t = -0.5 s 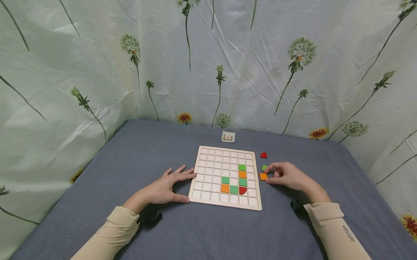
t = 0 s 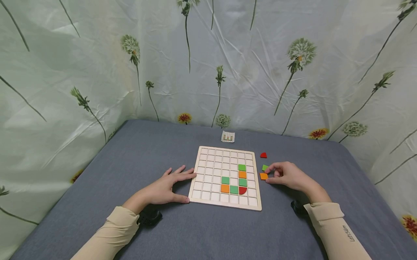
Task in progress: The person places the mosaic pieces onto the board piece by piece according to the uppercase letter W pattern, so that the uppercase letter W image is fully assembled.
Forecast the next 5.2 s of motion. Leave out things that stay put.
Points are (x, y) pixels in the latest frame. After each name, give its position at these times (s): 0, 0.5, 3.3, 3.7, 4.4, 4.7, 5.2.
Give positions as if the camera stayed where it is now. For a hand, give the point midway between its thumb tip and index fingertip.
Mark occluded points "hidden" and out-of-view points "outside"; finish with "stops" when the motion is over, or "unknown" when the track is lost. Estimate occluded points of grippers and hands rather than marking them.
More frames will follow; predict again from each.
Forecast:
orange square tile: (264, 176) (260, 173) (225, 172) stops
right hand: (264, 179) (261, 176) (226, 174) (229, 173) (249, 173) (263, 171) (287, 177)

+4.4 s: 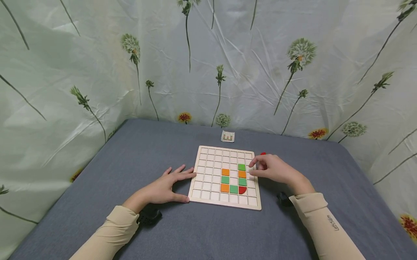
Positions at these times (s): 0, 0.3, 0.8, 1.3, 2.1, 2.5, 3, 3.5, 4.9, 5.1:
green square tile: (299, 186) (299, 186) (299, 186) (299, 186) (298, 186) (295, 184) (294, 183) (284, 178) (235, 177) (226, 180)
right hand: (249, 173) (263, 171) (287, 177) (298, 187) (298, 188) (297, 188) (296, 188) (285, 183) (237, 182) (229, 183)

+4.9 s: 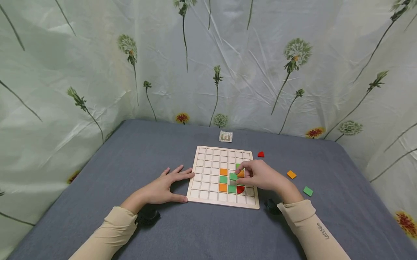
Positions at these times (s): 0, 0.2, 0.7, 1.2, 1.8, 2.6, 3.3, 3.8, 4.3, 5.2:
green square tile: (233, 177) (224, 180) (217, 183) (215, 184) stops
right hand: (235, 181) (227, 183) (218, 187) (215, 189) (215, 189) (216, 187) (239, 170) (253, 160) (262, 156) (258, 157)

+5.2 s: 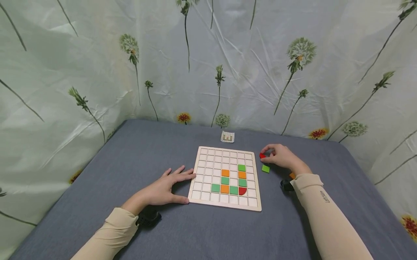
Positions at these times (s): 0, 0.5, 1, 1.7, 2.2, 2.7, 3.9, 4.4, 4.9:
red quarter-circle tile: (263, 156) (263, 156) (262, 156) (262, 156) (261, 156) (253, 158) (227, 173) (214, 181) (207, 184)
right hand: (260, 158) (263, 158) (264, 159) (264, 158) (263, 159) (255, 161) (228, 177) (215, 185) (207, 187)

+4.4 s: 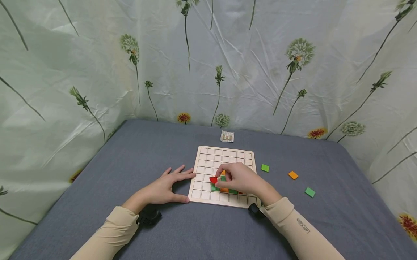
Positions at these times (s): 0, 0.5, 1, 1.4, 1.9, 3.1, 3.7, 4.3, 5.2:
red quarter-circle tile: (214, 180) (207, 183) (205, 184) stops
right hand: (215, 184) (207, 186) (206, 188) (206, 189) (208, 189) (210, 188) (236, 181) (278, 181) (305, 192)

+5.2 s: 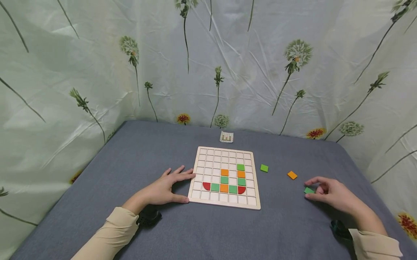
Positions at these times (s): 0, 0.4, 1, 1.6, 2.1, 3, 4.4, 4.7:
green square tile: (309, 191) (309, 191) (308, 191) (304, 187) (288, 177) (257, 166) (219, 170) (212, 174)
right hand: (304, 192) (307, 193) (308, 193) (304, 190) (287, 181) (256, 169) (216, 174) (210, 178)

